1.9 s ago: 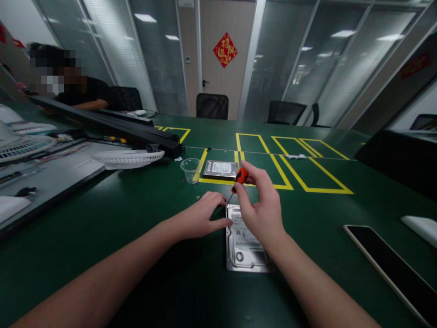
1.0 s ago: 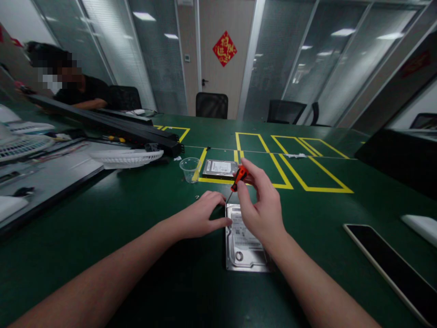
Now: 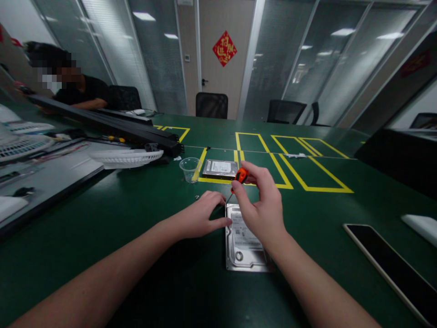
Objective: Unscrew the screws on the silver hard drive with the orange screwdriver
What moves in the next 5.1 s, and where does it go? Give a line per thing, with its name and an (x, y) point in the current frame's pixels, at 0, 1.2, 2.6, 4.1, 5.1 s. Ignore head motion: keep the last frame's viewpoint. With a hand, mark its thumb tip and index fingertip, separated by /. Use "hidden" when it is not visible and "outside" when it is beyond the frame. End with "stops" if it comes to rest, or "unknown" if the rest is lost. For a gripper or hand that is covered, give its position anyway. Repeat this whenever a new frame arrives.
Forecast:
right hand: (238, 183)/(238, 164) (247, 182)/(240, 158) stops

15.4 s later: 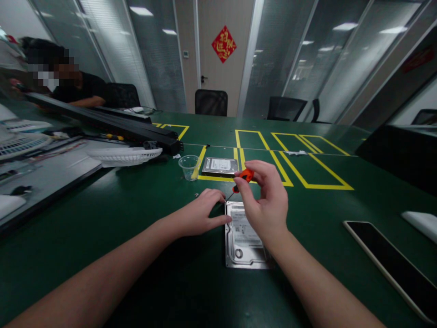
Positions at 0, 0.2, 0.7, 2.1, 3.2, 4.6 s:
right hand: (239, 180)/(242, 167) (244, 178)/(239, 165) (240, 179)/(241, 167) (252, 178)/(237, 162) (247, 179)/(239, 161) (237, 181)/(235, 168)

